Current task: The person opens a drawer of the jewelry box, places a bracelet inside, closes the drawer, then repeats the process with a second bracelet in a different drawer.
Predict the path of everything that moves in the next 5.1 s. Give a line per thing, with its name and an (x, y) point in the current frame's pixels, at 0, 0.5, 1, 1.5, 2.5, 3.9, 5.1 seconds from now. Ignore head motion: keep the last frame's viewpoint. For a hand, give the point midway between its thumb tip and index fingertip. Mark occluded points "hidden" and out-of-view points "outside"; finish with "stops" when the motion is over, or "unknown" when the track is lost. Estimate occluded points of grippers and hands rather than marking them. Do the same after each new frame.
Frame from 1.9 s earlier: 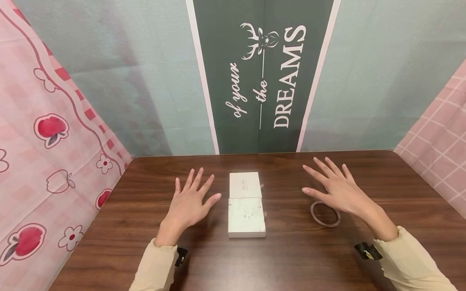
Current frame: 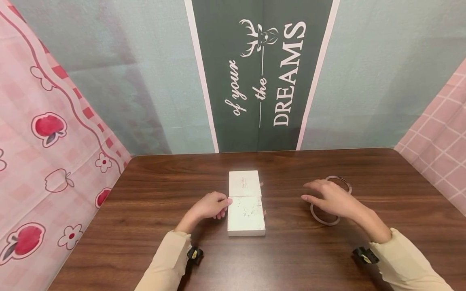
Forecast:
right hand: (309, 193) (301, 197) (292, 200) (289, 200) (278, 207) (272, 216) (274, 217)

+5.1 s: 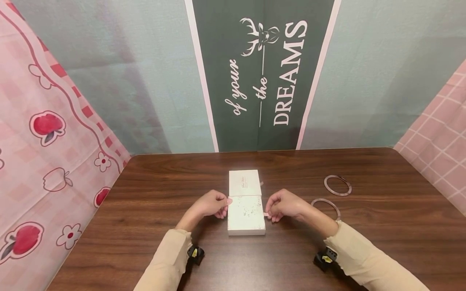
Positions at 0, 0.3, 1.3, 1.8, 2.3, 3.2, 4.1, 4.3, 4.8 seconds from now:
right hand: (274, 217) (275, 217) (274, 217) (277, 217) (277, 217) (284, 217) (289, 217) (290, 217) (293, 216)

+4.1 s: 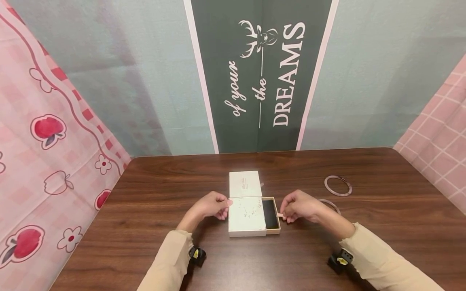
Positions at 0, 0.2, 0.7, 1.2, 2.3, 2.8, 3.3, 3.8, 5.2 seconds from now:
black-lined jewelry box drawer with pull tab: (271, 215) (272, 215) (273, 215) (275, 216) (279, 216) stops
right hand: (289, 217) (290, 217) (294, 217) (296, 217) (305, 217) (309, 217) (309, 216) (312, 210) (336, 199)

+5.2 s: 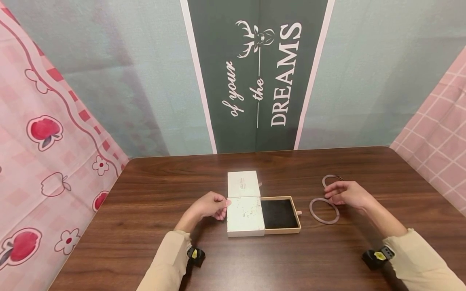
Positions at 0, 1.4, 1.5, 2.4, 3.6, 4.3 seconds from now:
pale pink bangle bracelet: (325, 211) (326, 212) (326, 212) (326, 211) (323, 208) (320, 203)

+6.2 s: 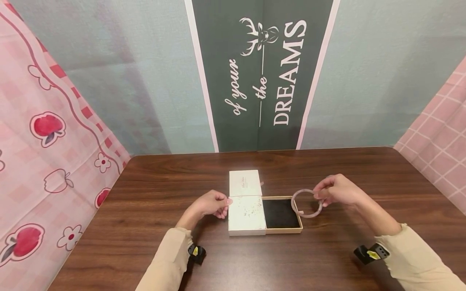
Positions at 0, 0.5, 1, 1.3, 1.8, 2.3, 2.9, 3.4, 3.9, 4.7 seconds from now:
pale pink bangle bracelet: (307, 204) (303, 204) (300, 205) (299, 206) (297, 207) (294, 208) (291, 208) (288, 209) (286, 210) (282, 211)
right hand: (321, 196) (317, 197) (314, 198) (314, 199) (312, 199) (309, 200) (306, 200) (304, 202) (302, 203) (299, 204)

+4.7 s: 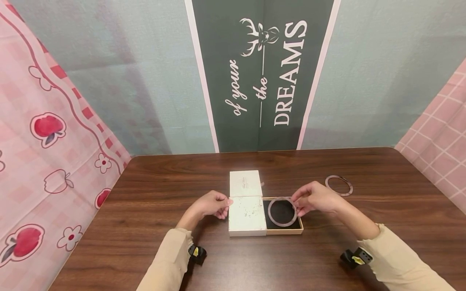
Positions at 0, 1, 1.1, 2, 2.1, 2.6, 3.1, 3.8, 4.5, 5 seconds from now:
right hand: (299, 205) (298, 207) (298, 207) (299, 208) (299, 207) (305, 203) (307, 205) (308, 212) (307, 215) (306, 217)

